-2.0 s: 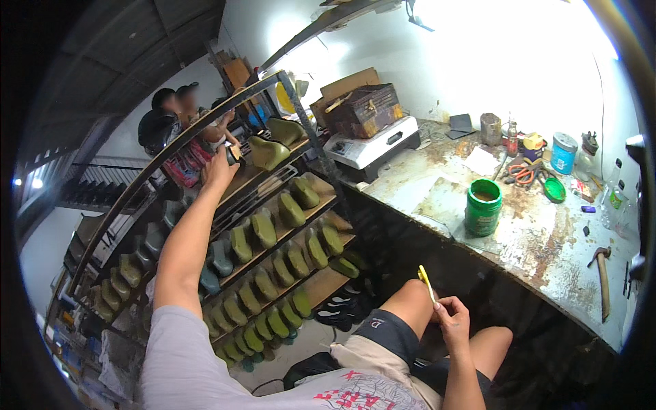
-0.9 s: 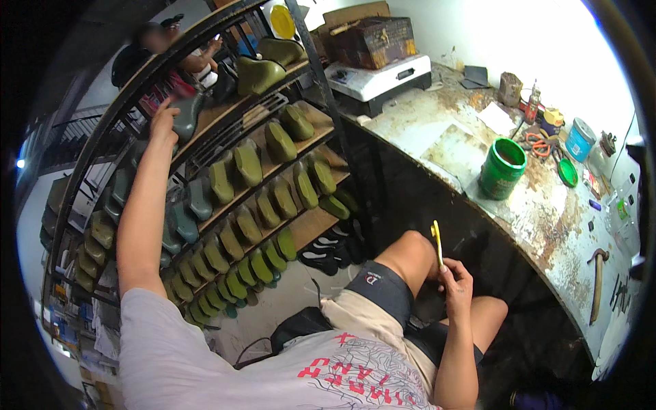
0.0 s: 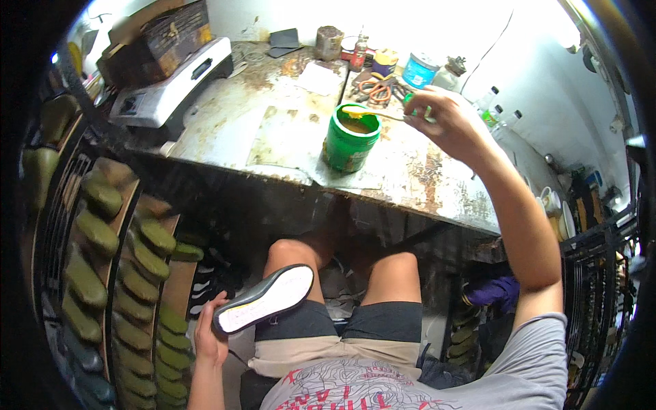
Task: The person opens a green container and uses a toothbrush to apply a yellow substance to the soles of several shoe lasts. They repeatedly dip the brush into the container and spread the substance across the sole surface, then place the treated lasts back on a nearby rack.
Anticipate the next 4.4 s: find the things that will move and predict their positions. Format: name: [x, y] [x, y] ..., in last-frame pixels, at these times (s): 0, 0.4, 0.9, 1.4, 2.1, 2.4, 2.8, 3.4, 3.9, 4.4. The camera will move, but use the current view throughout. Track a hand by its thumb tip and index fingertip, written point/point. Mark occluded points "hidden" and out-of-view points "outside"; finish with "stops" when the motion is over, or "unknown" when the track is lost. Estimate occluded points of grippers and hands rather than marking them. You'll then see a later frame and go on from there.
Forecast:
yellow and green toothbrush: [384, 114] [362, 119] [394, 117] [364, 183] [324, 270] [323, 277] [305, 279] [280, 298] [306, 280] [283, 297]
gray-green shoe last with white insole: [263, 300] [264, 300] [266, 297] [277, 287] stops
left hand: [211, 310]/[221, 300] [246, 334]/[219, 302] [245, 336]/[228, 300] [261, 325]/[243, 291] [267, 324]/[245, 292] [269, 324]/[247, 291] unknown
right hand: [406, 121]/[410, 116] [376, 112]/[377, 109] [419, 102]/[416, 97] [491, 21]/[484, 17] [350, 275]/[348, 267] [337, 285]/[339, 280] [325, 291]/[325, 285] [305, 304]/[303, 296] [323, 291]/[324, 285] [305, 306]/[306, 299]

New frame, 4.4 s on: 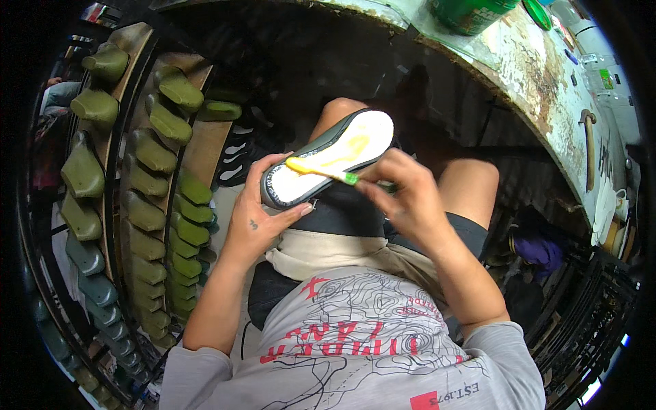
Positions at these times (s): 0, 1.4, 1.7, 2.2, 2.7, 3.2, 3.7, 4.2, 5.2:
yellow and green toothbrush: [333, 174] [395, 141] [402, 140] [386, 174] [379, 179] [391, 168] [389, 143] [379, 134] [411, 128]
left hand: [310, 209]/[284, 157] [296, 205]/[272, 157] [293, 205]/[270, 156] [289, 205]/[265, 156] [289, 206]/[264, 160] [284, 207]/[262, 160] [285, 210]/[265, 161] [286, 211]/[267, 161] [280, 208]/[259, 159]
right hand: [360, 193]/[364, 184] [409, 166]/[417, 161] [416, 164]/[424, 159] [416, 184]/[421, 178] [406, 193]/[416, 190] [411, 184]/[422, 182] [409, 159]/[418, 153] [399, 146]/[408, 138] [417, 151]/[430, 151]

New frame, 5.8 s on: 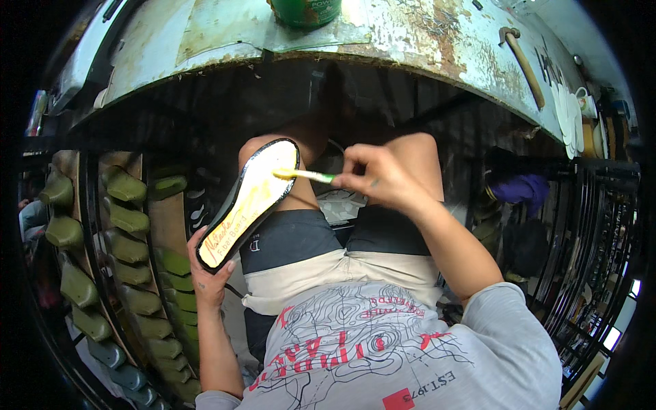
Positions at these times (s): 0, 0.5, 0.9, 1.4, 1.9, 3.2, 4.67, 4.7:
yellow and green toothbrush: [315, 176] [312, 154] [314, 143] [296, 162] [269, 203] [271, 226] [254, 282] [252, 284]
left hand: [234, 261]/[203, 226] [236, 262]/[204, 227] [236, 262]/[204, 227] [241, 264]/[208, 228] [243, 261]/[210, 226] [246, 253]/[210, 222] [258, 255]/[218, 223] [258, 256]/[218, 223]
right hand: [339, 178]/[354, 171] [334, 162]/[347, 155] [331, 156]/[345, 148] [319, 168]/[332, 162] [307, 196]/[317, 189] [307, 224]/[320, 214] [289, 257]/[301, 244] [290, 263]/[302, 250]

